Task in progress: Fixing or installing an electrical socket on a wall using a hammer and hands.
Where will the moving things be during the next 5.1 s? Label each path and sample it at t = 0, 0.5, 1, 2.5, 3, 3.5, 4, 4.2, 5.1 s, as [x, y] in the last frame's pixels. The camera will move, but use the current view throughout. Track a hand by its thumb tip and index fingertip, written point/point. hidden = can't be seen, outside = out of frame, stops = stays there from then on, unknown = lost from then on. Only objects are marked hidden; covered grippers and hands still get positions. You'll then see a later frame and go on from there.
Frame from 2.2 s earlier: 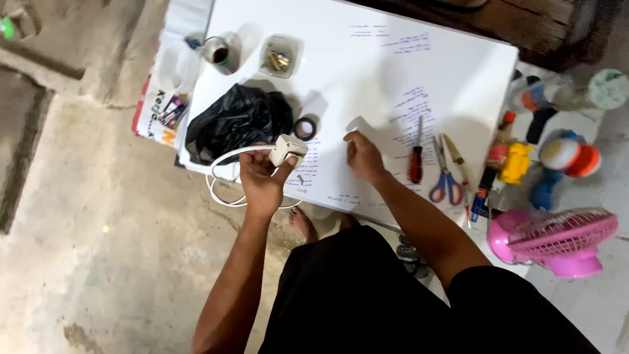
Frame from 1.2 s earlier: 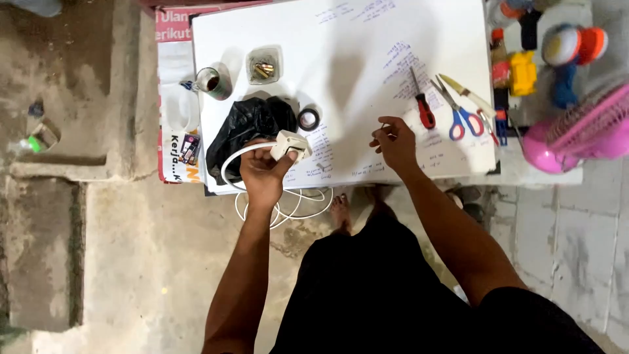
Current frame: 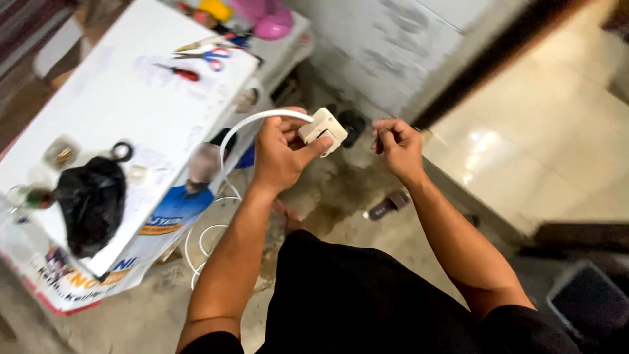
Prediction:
white electrical switch box with white cable: [323, 131] [555, 191] outside outside outside outside outside outside outside
metal nail: [376, 141] [580, 200] outside outside outside hidden hidden hidden outside
left hand: [326, 141]/[303, 114] [559, 205]/[546, 162] outside outside outside outside outside outside outside
right hand: [382, 127]/[376, 125] [582, 208]/[583, 182] outside outside outside outside outside outside outside

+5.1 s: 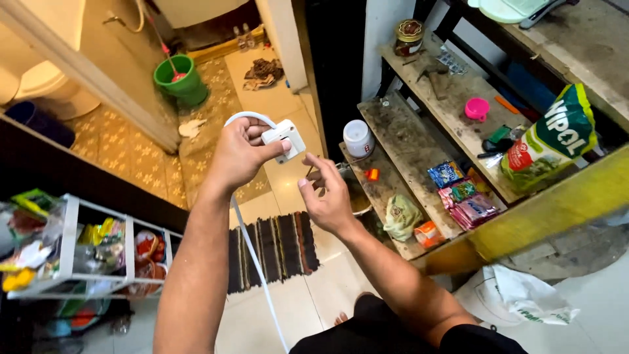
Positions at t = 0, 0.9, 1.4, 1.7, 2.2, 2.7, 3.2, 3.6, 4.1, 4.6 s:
white electrical switch box with white cable: [284, 140] [307, 0] outside outside outside outside outside outside outside outside
metal nail: [311, 171] [331, 32] outside outside outside outside outside outside outside outside
left hand: [286, 145]/[274, 126] [307, 4]/outside outside outside outside outside outside outside outside outside
right hand: [303, 181]/[307, 153] [323, 34]/[332, 19] [341, 1]/outside outside outside outside outside outside outside outside

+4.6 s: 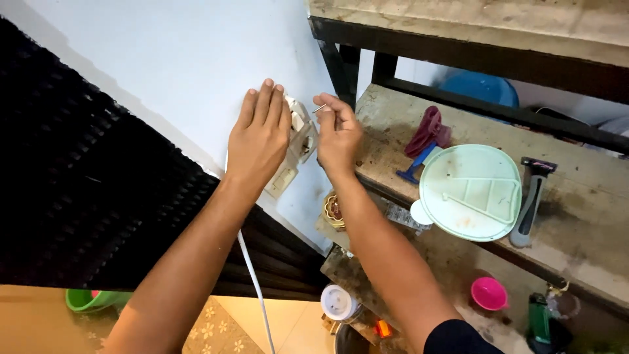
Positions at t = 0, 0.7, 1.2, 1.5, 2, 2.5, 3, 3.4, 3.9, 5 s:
metal nail: [319, 108] [302, 103] stops
rusty claw hammer: hidden hidden hidden hidden hidden hidden hidden hidden [397, 246] [342, 108]
left hand: [280, 120]/[279, 94] [277, 122]/[275, 97] [282, 120]/[279, 101] [283, 121]/[280, 99] [282, 123]/[282, 101] [287, 127]/[290, 101] [290, 130]/[288, 108] [287, 130]/[291, 107] [289, 125]/[292, 106] [286, 130]/[289, 105]
right hand: [325, 108]/[323, 96] [311, 104]/[309, 94] [298, 106]/[297, 96] [298, 110]/[292, 94] [305, 107]/[302, 103] [306, 105]/[303, 101] [308, 104]/[307, 103] [322, 143]/[330, 119] [387, 256]/[397, 243] [327, 123]/[327, 113]

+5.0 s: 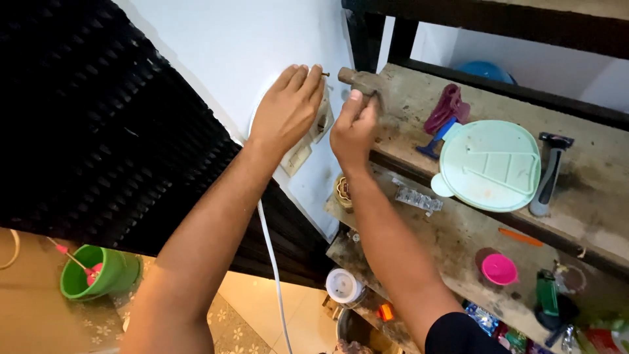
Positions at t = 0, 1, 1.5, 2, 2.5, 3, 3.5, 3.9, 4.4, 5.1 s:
rusty claw hammer: [364, 84] [373, 88] [366, 87] [386, 89] [365, 94] [373, 92] [421, 96] [424, 102] [416, 91] [389, 80]
right hand: [355, 92]/[354, 85] [366, 96]/[348, 113] [370, 102]/[352, 113] [384, 102]/[365, 101] [357, 103]/[345, 103] [355, 96]/[346, 101] [401, 102]/[384, 100] [406, 106]/[385, 109] [409, 97]/[389, 104] [376, 86]/[366, 97]

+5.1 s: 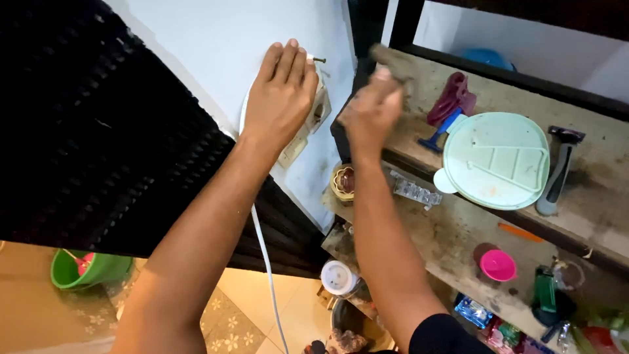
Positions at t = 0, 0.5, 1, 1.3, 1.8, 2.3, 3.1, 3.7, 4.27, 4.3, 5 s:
rusty claw hammer: [392, 67] [394, 75] [436, 96] [427, 83] [351, 72] [405, 89] [398, 86] [448, 89] [392, 82] [391, 82] [362, 71]
right hand: [378, 73]/[366, 86] [380, 71]/[364, 84] [424, 99]/[399, 99] [409, 88]/[387, 91] [336, 81]/[335, 96] [398, 94]/[379, 103] [370, 98]/[365, 89] [415, 87]/[390, 102] [386, 88]/[366, 105] [378, 86]/[360, 109] [352, 80]/[344, 100]

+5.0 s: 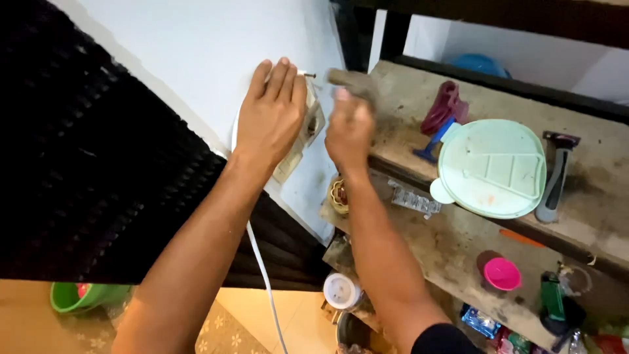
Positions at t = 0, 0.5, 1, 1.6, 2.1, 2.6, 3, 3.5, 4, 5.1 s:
rusty claw hammer: [353, 85] [429, 94] [462, 135] [344, 86] [378, 90] [368, 83] [342, 86] [366, 89] [418, 107] [370, 95]
right hand: [343, 94]/[336, 114] [399, 96]/[384, 109] [446, 132]/[414, 124] [365, 113]/[356, 128] [375, 95]/[362, 118] [356, 90]/[348, 117] [361, 103]/[352, 110] [353, 96]/[345, 118] [391, 104]/[375, 105] [353, 110]/[340, 130]

